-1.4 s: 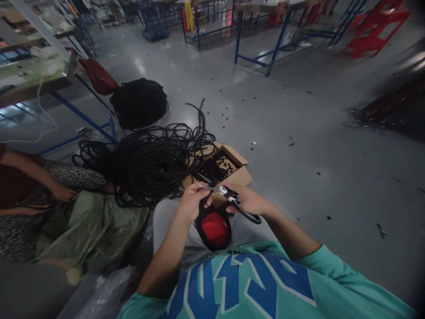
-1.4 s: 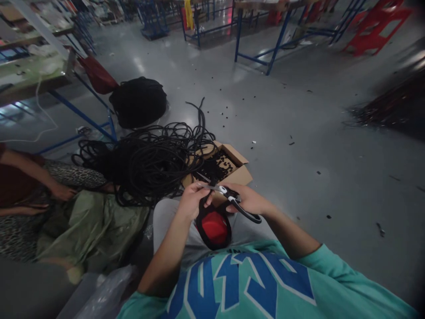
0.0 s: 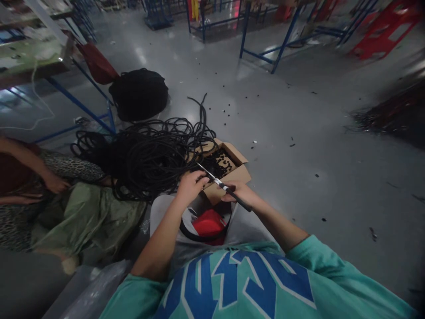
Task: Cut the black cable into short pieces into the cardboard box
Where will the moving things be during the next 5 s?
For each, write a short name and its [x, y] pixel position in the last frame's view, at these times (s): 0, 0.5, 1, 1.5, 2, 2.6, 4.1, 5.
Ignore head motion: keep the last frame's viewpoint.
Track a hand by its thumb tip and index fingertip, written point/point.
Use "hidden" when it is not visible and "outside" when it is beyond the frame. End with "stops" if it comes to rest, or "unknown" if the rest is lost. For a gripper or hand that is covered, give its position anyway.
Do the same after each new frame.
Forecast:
black-handled scissors: [222, 186] [215, 171] [208, 164] stops
length of black cable: [195, 237] [198, 221] [198, 208] [196, 201] [197, 204] [198, 200] stops
left hand: [207, 179]/[209, 177] [206, 169]/[207, 166] [201, 161]/[200, 159] [201, 160]/[200, 158] [202, 159]/[200, 160] [201, 156]/[199, 155] stops
right hand: [222, 199]/[217, 192] [215, 181]/[213, 176] [208, 170]/[205, 167] stops

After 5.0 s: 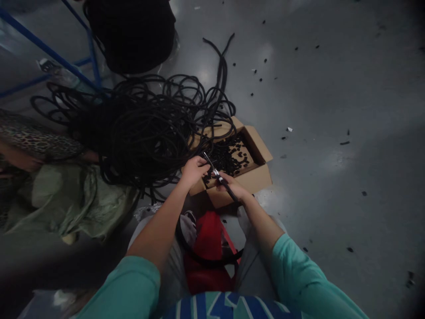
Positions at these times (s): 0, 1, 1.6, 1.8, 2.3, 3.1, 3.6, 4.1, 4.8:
length of black cable: [188, 251] [189, 247] [187, 248] [188, 245] [191, 244] [189, 243] [188, 242] [187, 239] [189, 237]

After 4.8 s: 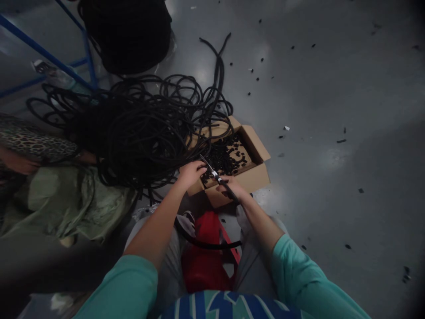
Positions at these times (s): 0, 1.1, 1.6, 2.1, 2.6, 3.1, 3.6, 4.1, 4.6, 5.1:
length of black cable: [187, 237] [192, 220] [192, 220] [191, 222] [196, 215] [200, 214] [204, 213] [206, 210] stops
left hand: [206, 169]/[209, 167] [205, 171]/[204, 168] [200, 169]/[200, 166] [202, 170]/[201, 167] [201, 169]/[201, 167] [205, 171]/[205, 170] [206, 169]/[205, 167] [206, 165]/[203, 163] [203, 165]/[202, 163] [205, 167]/[205, 166]

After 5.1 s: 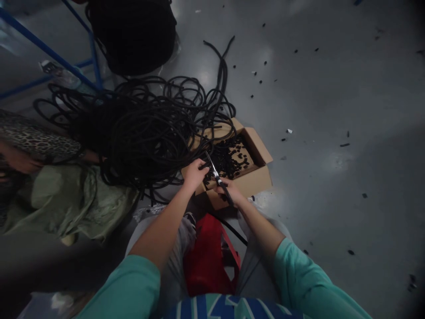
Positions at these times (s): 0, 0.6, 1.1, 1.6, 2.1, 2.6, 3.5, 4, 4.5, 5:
length of black cable: [209, 210] [210, 211] [211, 209] [210, 211] [214, 208] [215, 207] [205, 211] [200, 217] [197, 219] [196, 222]

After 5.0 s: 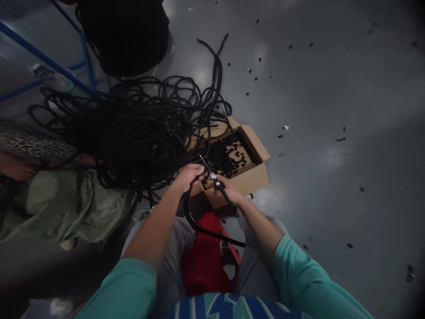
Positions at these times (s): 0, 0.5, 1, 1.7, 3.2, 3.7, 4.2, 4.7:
length of black cable: [192, 223] [190, 227] [194, 215] [189, 193] [186, 195] [194, 182] [193, 185] [201, 181]
left hand: [208, 167]/[205, 173] [206, 165]/[206, 171] [201, 164]/[199, 161] [208, 169]/[204, 167] [205, 165]/[204, 169] [199, 166]/[199, 160] [206, 167]/[204, 166] [210, 170]/[209, 169]

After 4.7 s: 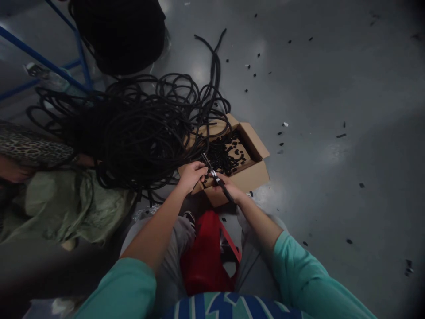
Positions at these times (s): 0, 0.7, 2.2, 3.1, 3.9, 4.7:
length of black cable: [199, 180] [198, 167] [196, 166] [198, 166] [198, 167] [195, 164]

